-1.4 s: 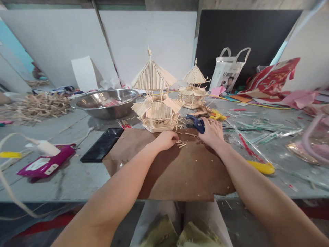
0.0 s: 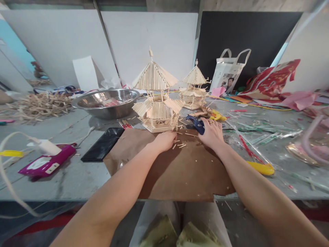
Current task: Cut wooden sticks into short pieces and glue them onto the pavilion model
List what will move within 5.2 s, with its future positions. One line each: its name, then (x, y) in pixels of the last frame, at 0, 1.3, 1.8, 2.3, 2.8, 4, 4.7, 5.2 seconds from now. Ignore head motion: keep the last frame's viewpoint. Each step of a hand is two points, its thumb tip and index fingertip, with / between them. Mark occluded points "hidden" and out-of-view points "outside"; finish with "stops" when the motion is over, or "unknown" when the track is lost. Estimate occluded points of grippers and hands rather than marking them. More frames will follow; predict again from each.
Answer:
blue-handled cutting pliers: (199, 126) (199, 127) (197, 127) (194, 130) (195, 130) (203, 132) (195, 130) (194, 130)
left hand: (174, 140)/(175, 141) (178, 144)/(179, 146) (183, 131)/(182, 135) (184, 132)/(184, 136) (184, 133)/(186, 134) (182, 133)/(180, 140) (185, 133)/(184, 139) (184, 134)/(183, 139)
right hand: (200, 132)/(201, 119) (200, 132)/(201, 119) (199, 134)/(197, 120) (197, 137)/(194, 124) (195, 136)/(194, 125) (208, 131)/(204, 123) (198, 138)/(193, 124) (198, 137)/(194, 125)

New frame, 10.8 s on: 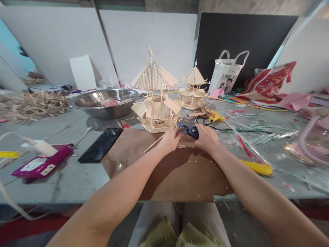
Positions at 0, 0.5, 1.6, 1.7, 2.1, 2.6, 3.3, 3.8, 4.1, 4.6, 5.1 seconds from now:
blue-handled cutting pliers: (193, 132) (193, 132) (197, 128) (199, 126) (200, 126) (198, 128) (198, 128) (198, 128) (196, 130) stops
long wooden stick: (162, 139) (162, 139) (167, 139) hidden hidden hidden hidden (170, 141) (169, 140) (169, 140) (167, 138)
left hand: (184, 133)/(183, 140) (183, 133)/(182, 140) (181, 134)/(177, 138) (180, 136)/(176, 138) (175, 137)/(177, 136) (175, 137)/(177, 135) (175, 136)/(174, 135) (184, 136)/(187, 134) (186, 138)/(189, 132) (186, 138)/(188, 129) (185, 133)/(181, 134)
right hand: (197, 138)/(194, 129) (196, 139)/(195, 132) (199, 135)/(197, 122) (200, 133)/(200, 121) (200, 132)/(200, 121) (199, 134)/(198, 122) (199, 135)/(197, 122) (199, 134)/(197, 121) (191, 136)/(192, 122) stops

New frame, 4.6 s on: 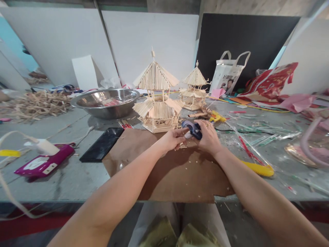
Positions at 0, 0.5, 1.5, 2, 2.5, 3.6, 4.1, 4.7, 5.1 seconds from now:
long wooden stick: (170, 140) (168, 138) (163, 138) stops
left hand: (187, 138)/(189, 129) (186, 133)/(182, 134) (184, 132)/(181, 139) (183, 134)/(184, 140) (184, 135)/(183, 141) stops
right hand: (191, 137)/(193, 122) (190, 137)/(193, 122) (197, 135)/(196, 121) (197, 137)/(194, 127) (195, 137)/(194, 128) (195, 138)/(196, 132) stops

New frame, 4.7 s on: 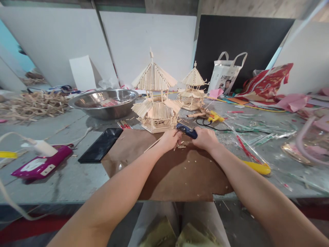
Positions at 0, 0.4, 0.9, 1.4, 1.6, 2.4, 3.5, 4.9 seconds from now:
blue-handled cutting pliers: (191, 133) (191, 133) (191, 133) (190, 132) (189, 132) (193, 132) (200, 128) (203, 122)
right hand: (193, 138)/(195, 134) (193, 139)/(193, 133) (194, 138)/(195, 133) (195, 138)/(194, 132) (194, 137)/(193, 131) (193, 136)/(194, 133) (206, 132)/(203, 123) (204, 129)/(205, 116)

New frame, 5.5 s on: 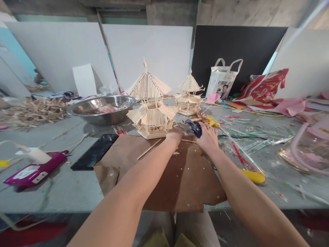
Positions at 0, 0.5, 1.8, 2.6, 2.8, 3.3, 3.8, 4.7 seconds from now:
blue-handled cutting pliers: (196, 128) (198, 128) (194, 134) (193, 134) (193, 134) (193, 134) (193, 136) (187, 144)
left hand: (179, 137)/(179, 133) (183, 135)/(184, 134) (179, 144)/(178, 148) (177, 143)/(174, 147) (179, 143)/(174, 148) (178, 149)/(176, 150) (180, 149)/(178, 151) (177, 141)/(178, 141)
right hand: (197, 136)/(199, 122) (197, 135)/(199, 122) (192, 138)/(191, 129) (192, 139)/(191, 130) (192, 139)/(191, 129) (192, 139)/(191, 130) (189, 141)/(187, 131) (184, 148)/(181, 140)

